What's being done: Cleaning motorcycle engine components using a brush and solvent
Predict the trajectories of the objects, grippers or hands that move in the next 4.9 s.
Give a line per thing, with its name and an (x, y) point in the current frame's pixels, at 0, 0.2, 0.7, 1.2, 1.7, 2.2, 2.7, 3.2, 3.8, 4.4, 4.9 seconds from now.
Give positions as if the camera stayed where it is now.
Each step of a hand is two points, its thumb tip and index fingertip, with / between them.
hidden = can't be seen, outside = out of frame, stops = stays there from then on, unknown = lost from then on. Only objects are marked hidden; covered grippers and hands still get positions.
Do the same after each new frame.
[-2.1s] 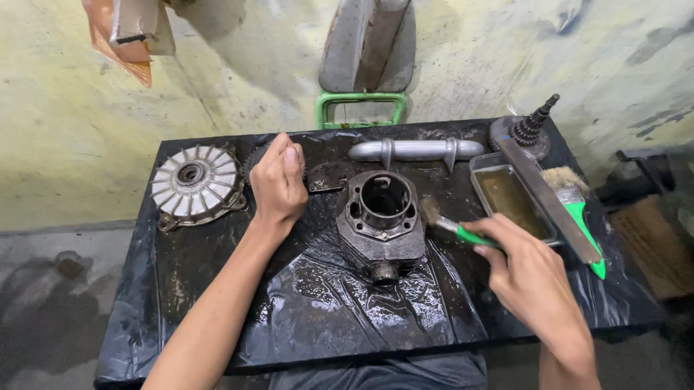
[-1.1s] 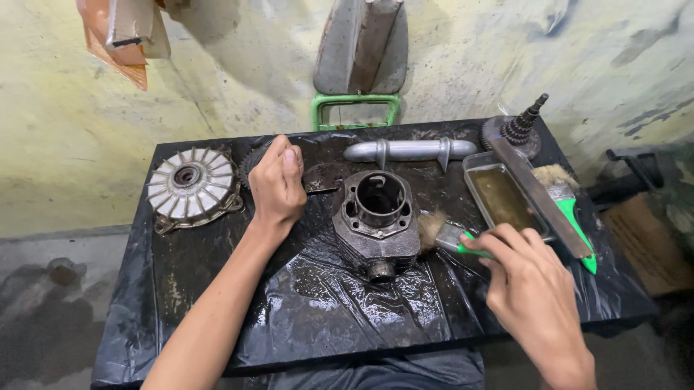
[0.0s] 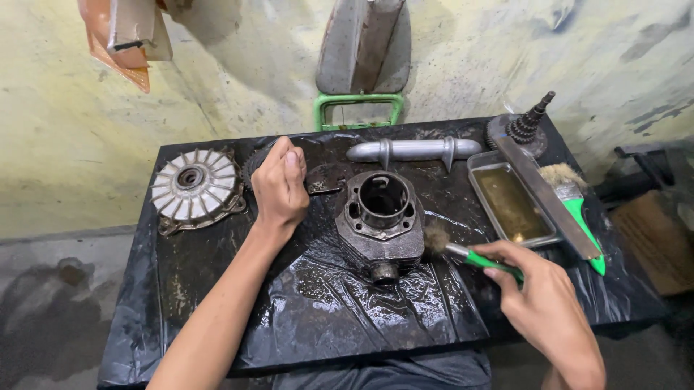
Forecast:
green-handled paintbrush: (474, 258) (462, 218) (478, 267) (440, 189) (467, 243) (457, 192) (470, 243) (471, 226) (439, 199) (461, 230) (445, 203)
right hand: (490, 272)/(476, 253) (479, 234)/(463, 213) (506, 282)/(483, 274) (460, 202)/(444, 198) (496, 264)/(469, 249) (484, 209)/(457, 188) (480, 255)/(477, 242) (477, 239)/(478, 226) (451, 215)/(450, 200) (469, 245)/(469, 232) (454, 216)/(453, 199)

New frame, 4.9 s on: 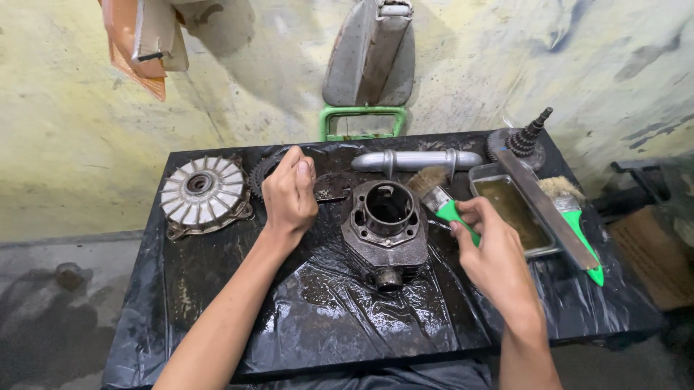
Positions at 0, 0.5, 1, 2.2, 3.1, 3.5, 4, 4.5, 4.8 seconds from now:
green-handled paintbrush: (448, 211) (468, 251) (454, 222) (468, 257) (466, 259) (442, 218) (460, 245) (454, 251) (483, 295)
right hand: (456, 225)/(456, 208) (474, 267)/(476, 256) (462, 239)/(464, 225) (481, 275)/(469, 258) (484, 281)/(466, 264) (458, 238)/(446, 224) (477, 265)/(465, 249) (465, 270)/(458, 254) (504, 311)/(486, 291)

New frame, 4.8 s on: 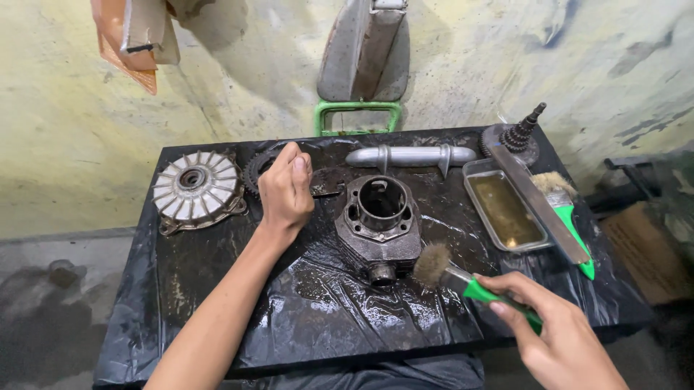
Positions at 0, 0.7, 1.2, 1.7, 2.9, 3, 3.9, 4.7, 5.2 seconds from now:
green-handled paintbrush: (476, 289) (456, 288) (454, 283) (441, 273) (426, 301) (423, 303) (429, 257) (488, 245) (510, 253)
left hand: (296, 160)/(307, 182) (298, 160)/(306, 182) (297, 160)/(306, 182) (299, 161)/(307, 184) (299, 160)/(307, 182) (299, 159)/(307, 183) (299, 159)/(305, 183) (369, 180)/(367, 162) (416, 215)/(410, 190)
right hand: (496, 305)/(479, 285) (471, 301)/(456, 289) (473, 297)/(456, 287) (463, 284)/(441, 274) (441, 312)/(429, 298) (441, 316)/(427, 304) (447, 273)/(466, 246) (511, 256)/(523, 256) (535, 263)/(544, 262)

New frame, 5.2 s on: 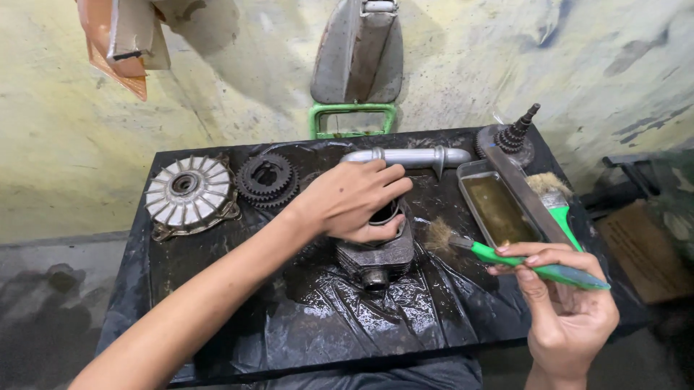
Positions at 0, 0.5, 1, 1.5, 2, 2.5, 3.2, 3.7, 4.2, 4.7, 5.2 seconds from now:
green-handled paintbrush: (499, 256) (513, 263) (478, 266) (458, 237) (448, 187) (444, 185) (437, 161) (438, 157) (437, 160) (438, 171) (438, 178)
left hand: (405, 218)/(399, 193) (420, 206)/(368, 189) (404, 200)/(372, 183) (287, 113)/(302, 133) (297, 148)/(297, 166) (302, 158)/(300, 175) (309, 167)/(310, 184) (309, 167)/(311, 184) (309, 167)/(308, 183) (312, 170)/(312, 185) (328, 175)/(321, 178)
right hand: (523, 266)/(533, 265) (541, 269)/(560, 265) (505, 272)/(529, 265) (482, 231)/(506, 219) (453, 163)/(466, 151) (447, 154)/(448, 144) (453, 132)/(458, 125) (454, 131)/(456, 124) (454, 133)/(455, 126) (447, 140)/(446, 135) (447, 144)/(444, 138)

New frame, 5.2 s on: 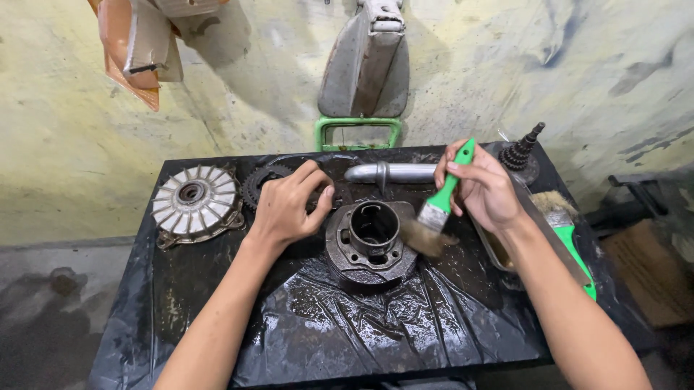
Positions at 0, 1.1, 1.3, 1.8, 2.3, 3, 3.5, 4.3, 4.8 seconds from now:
green-handled paintbrush: (444, 195) (444, 194) (446, 202) (447, 199) (444, 202) (411, 265) (416, 297) (392, 305) (419, 303)
left hand: (334, 190)/(326, 192) (332, 201)/(349, 189) (327, 202)/(349, 194) (329, 204)/(353, 197) (328, 204)/(350, 197) (326, 200)/(346, 202) stops
right hand: (453, 162)/(450, 156) (453, 161)/(453, 155) (452, 170)/(452, 162) (457, 165)/(457, 156) (450, 169)/(450, 160) (425, 246)/(438, 235) (435, 292)/(458, 283) (399, 324)/(419, 316) (440, 314)/(461, 313)

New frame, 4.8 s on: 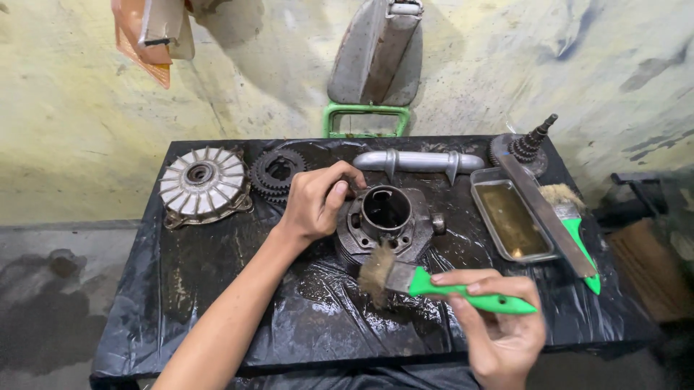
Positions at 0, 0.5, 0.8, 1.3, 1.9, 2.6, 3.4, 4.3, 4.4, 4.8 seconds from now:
green-handled paintbrush: (434, 285) (453, 274) (473, 268) (438, 285) (460, 289) (407, 287) (466, 275) (463, 266) (448, 278) (457, 275)
right hand: (455, 297)/(476, 295) (482, 281)/(498, 276) (500, 278)/(520, 277) (458, 295)/(475, 296) (473, 297)/(492, 299) (417, 304)/(434, 303) (493, 279)/(513, 278) (508, 305)/(478, 316) (488, 322)/(453, 330) (503, 313)/(468, 318)

